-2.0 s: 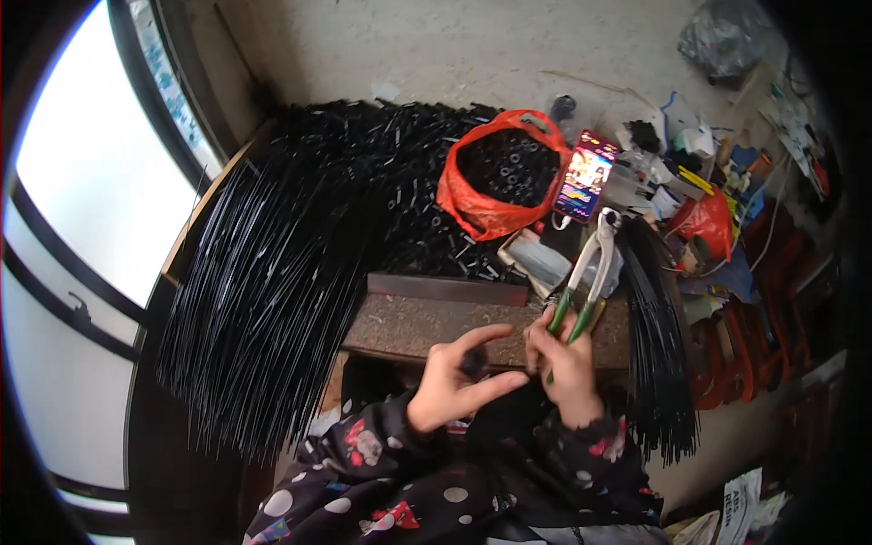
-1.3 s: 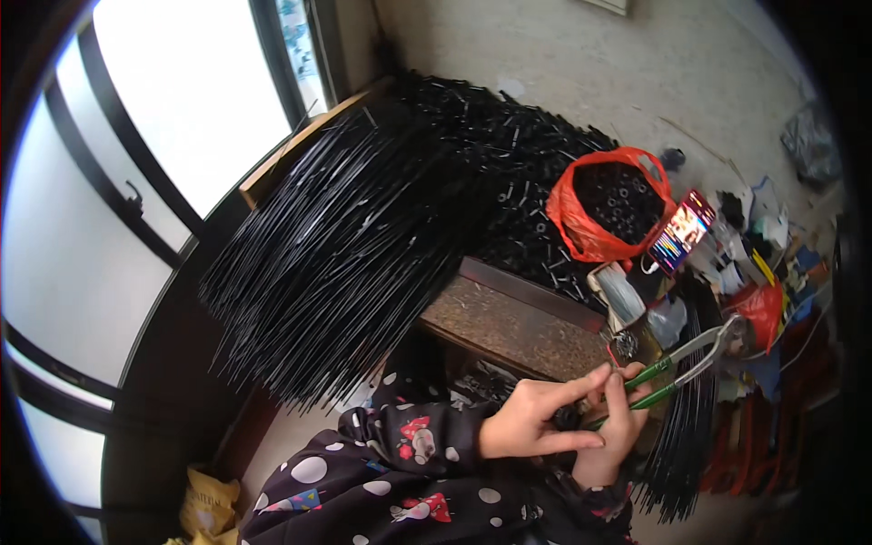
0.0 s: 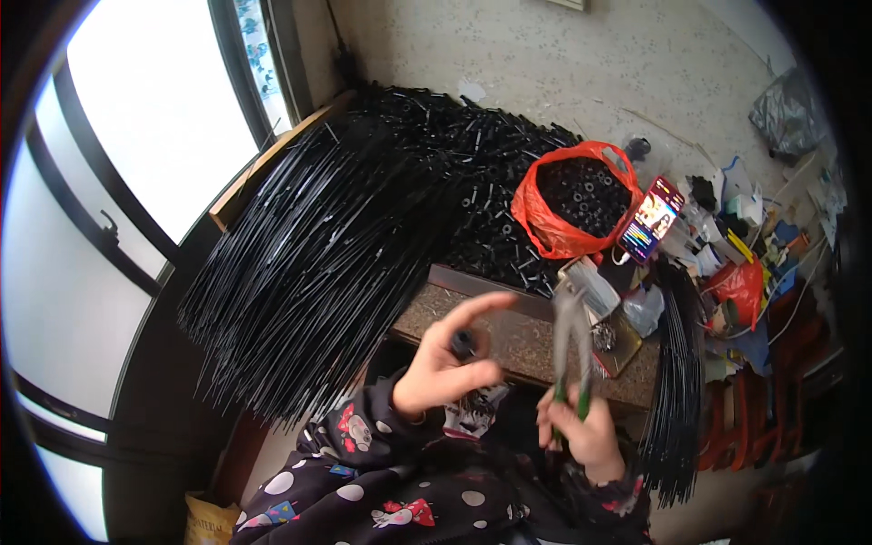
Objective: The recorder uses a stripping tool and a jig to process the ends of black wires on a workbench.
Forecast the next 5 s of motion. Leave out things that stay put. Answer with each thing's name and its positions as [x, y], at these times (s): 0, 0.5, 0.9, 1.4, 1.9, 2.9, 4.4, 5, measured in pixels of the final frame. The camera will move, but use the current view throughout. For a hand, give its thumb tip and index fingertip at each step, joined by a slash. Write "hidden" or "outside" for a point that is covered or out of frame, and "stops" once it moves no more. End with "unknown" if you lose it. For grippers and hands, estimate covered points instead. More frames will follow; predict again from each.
green-handled pliers: [572, 357] [523, 407] [523, 403] [513, 400] [510, 406] [538, 349] [524, 348] [535, 345]
black rod bundle with plastic hub: [463, 345] [473, 353] [463, 344] [459, 346] [457, 351] [421, 340] hidden hidden
bunch of thin black rods: hidden hidden hidden hidden hidden hidden [283, 228] [396, 53]
left hand: [509, 375]/[511, 301] [524, 369]/[514, 346] [520, 362]/[504, 341] [509, 356]/[498, 339] [513, 378]/[493, 353] [300, 264]/[353, 248] [279, 242]/[267, 241] [397, 77]/[378, 88]
right hand: [548, 410]/[539, 406] [534, 452]/[513, 429] [524, 435]/[521, 401] [510, 436]/[514, 399] [509, 436]/[513, 398] [512, 397]/[530, 356] [545, 377]/[549, 359] [541, 368]/[544, 355]

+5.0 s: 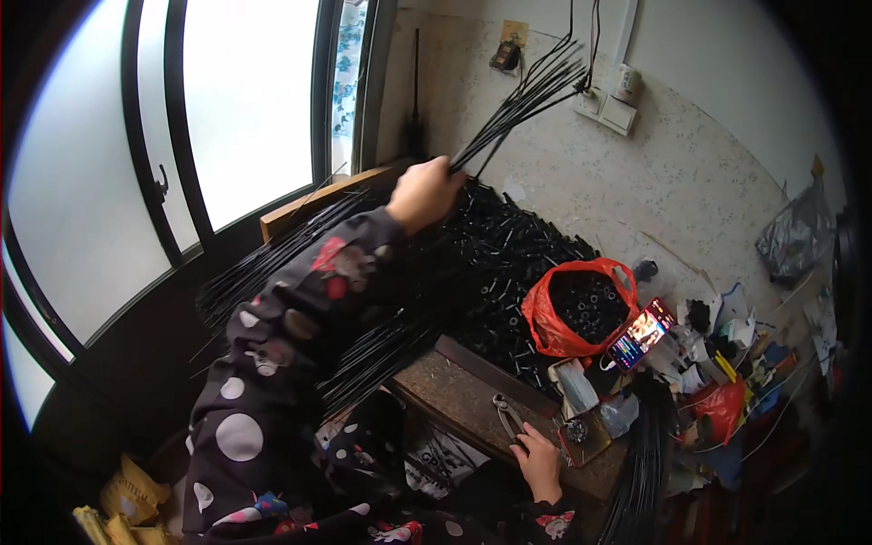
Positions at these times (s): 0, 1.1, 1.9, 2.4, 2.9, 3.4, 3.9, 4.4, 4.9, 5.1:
green-handled pliers: [515, 426] [543, 442] stops
bunch of thin black rods: [470, 153] [526, 327] [551, 341] [541, 337] [498, 355] [531, 338] [499, 415] [495, 405] [484, 415] [488, 402]
left hand: [466, 174]/[447, 177] [523, 339]/[535, 352] [333, 257]/[333, 255] [537, 357]/[544, 363] [514, 333]/[524, 337] [547, 354]/[553, 352] [478, 453]/[495, 443] [467, 454]/[504, 452] [464, 459]/[479, 457] [480, 451]/[497, 445]
right hand: [515, 449]/[521, 437] [504, 423]/[497, 423] [523, 422]/[516, 409] [509, 429]/[505, 429] [596, 412]/[603, 392] [457, 469]/[468, 441] [559, 346]/[546, 347] [563, 395]/[534, 394] [521, 391]/[513, 394] [525, 384]/[509, 380]

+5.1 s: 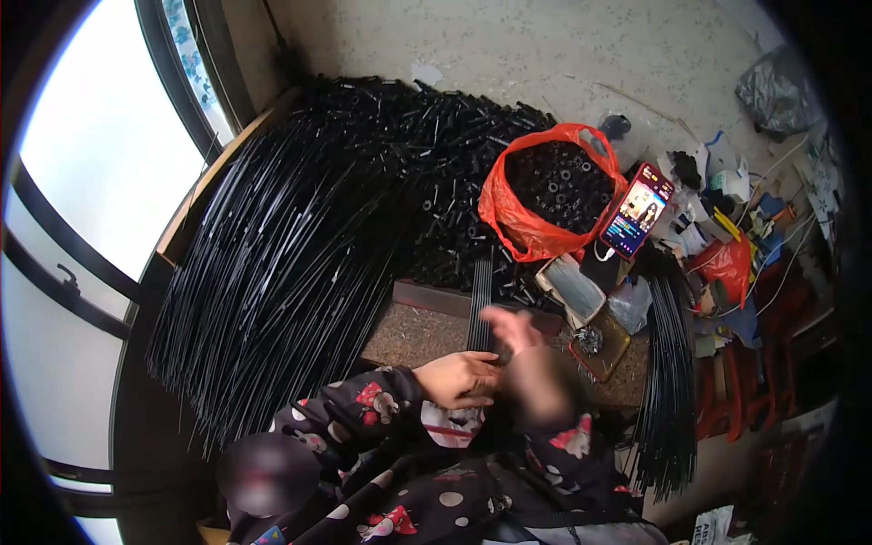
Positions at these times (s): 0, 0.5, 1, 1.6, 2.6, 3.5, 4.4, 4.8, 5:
bunch of thin black rods: [478, 341] [482, 338] [495, 338] [486, 326] [479, 346] [479, 348] [465, 365] stops
thin silver tie wire: hidden hidden hidden [549, 346] [538, 398] hidden [431, 479] [446, 510] [458, 510]
left hand: [488, 400]/[506, 389] [479, 403]/[494, 388] [509, 429]/[526, 416] [518, 389]/[528, 375] [524, 415]/[535, 394] [474, 396]/[495, 335] [450, 424]/[474, 365] stops
right hand: [515, 317]/[493, 311] [506, 416]/[497, 387] [558, 283]/[561, 280] [566, 348]/[563, 341] [560, 409]/[549, 398] [503, 471]/[485, 461] [511, 305]/[507, 301] [509, 305]/[502, 301] [508, 301]/[501, 297]

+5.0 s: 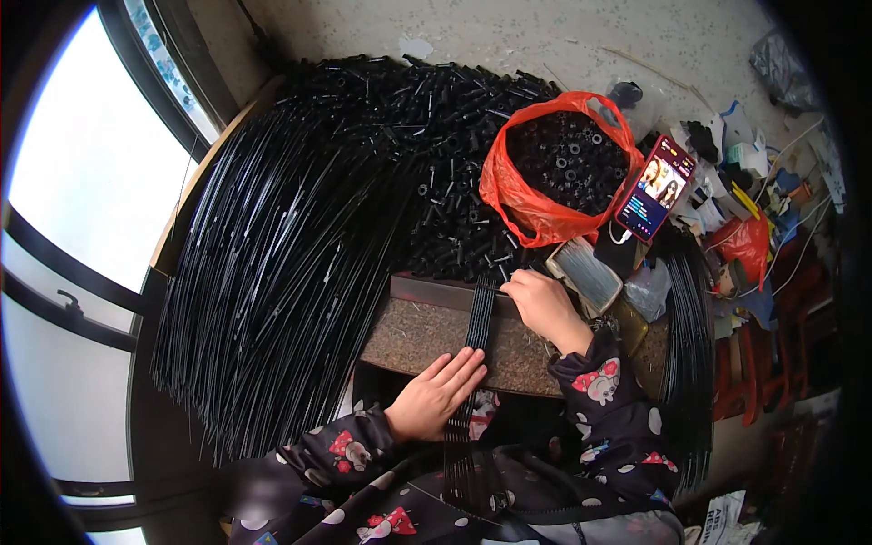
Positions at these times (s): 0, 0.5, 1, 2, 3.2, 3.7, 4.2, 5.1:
bunch of thin black rods: [470, 368] [469, 369] [476, 365] [475, 370] [474, 372] [473, 380] [556, 466] [529, 380]
thin silver tie wire: [466, 514] [454, 485] [466, 474] [462, 467] hidden hidden hidden hidden
thin silver tie wire: [486, 289] [505, 290] [493, 286] [487, 292] [487, 290] hidden hidden hidden
left hand: [460, 426]/[482, 366] [451, 425]/[482, 366] [461, 423]/[487, 366] [457, 437]/[484, 376] [460, 434]/[484, 375] [478, 445]/[486, 381] [477, 436]/[493, 414] [543, 390]/[549, 341]
right hand: [515, 291]/[508, 287] [532, 291]/[533, 284] [516, 294]/[509, 289] [527, 300]/[523, 295] [518, 296]/[515, 290] [493, 474]/[473, 455] [692, 527]/[678, 448] [508, 389]/[494, 378]

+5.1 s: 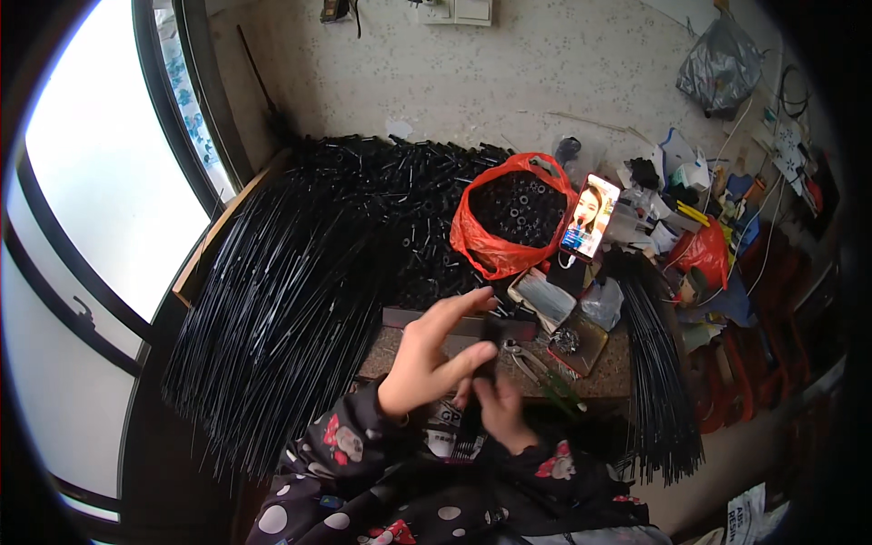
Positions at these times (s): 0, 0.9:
bunch of thin black rods: [488, 357] [496, 390]
left hand: [488, 340]/[489, 310] [466, 202]/[459, 184]
right hand: [478, 379]/[466, 374] [504, 373]/[495, 374]

